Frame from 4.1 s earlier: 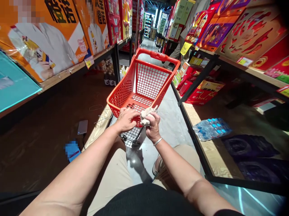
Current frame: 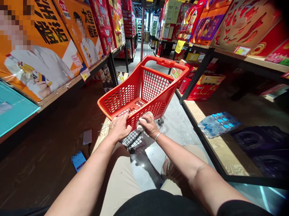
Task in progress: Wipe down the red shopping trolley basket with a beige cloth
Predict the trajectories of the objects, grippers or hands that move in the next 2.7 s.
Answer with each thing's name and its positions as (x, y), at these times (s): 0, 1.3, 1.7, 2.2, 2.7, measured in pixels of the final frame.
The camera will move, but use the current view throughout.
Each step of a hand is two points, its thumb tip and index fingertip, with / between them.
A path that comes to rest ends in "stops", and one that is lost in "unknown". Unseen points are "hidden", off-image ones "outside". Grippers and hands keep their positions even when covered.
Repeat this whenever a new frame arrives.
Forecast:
red shopping trolley: (142, 97) (151, 99) (152, 98) (149, 99) (149, 94)
beige cloth: (140, 125) (152, 120) (148, 115) (179, 92) (152, 113)
left hand: (129, 124)/(129, 118) (129, 123)/(129, 119) (131, 122)/(129, 119) (126, 115)/(127, 117) (146, 113)/(145, 106)
right hand: (140, 123)/(138, 123) (152, 122)/(149, 121) (151, 114)/(146, 111) (182, 91)/(178, 87) (154, 113)/(151, 111)

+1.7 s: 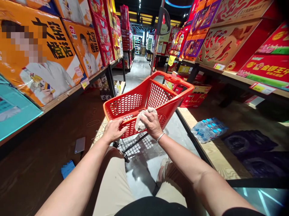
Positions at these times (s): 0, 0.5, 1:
beige cloth: (142, 121) (169, 99) (146, 119)
left hand: (127, 127)/(124, 124) (121, 120)/(122, 122) (140, 118)/(139, 112)
right hand: (145, 120)/(140, 116) (172, 98)/(168, 95) (148, 119)/(145, 117)

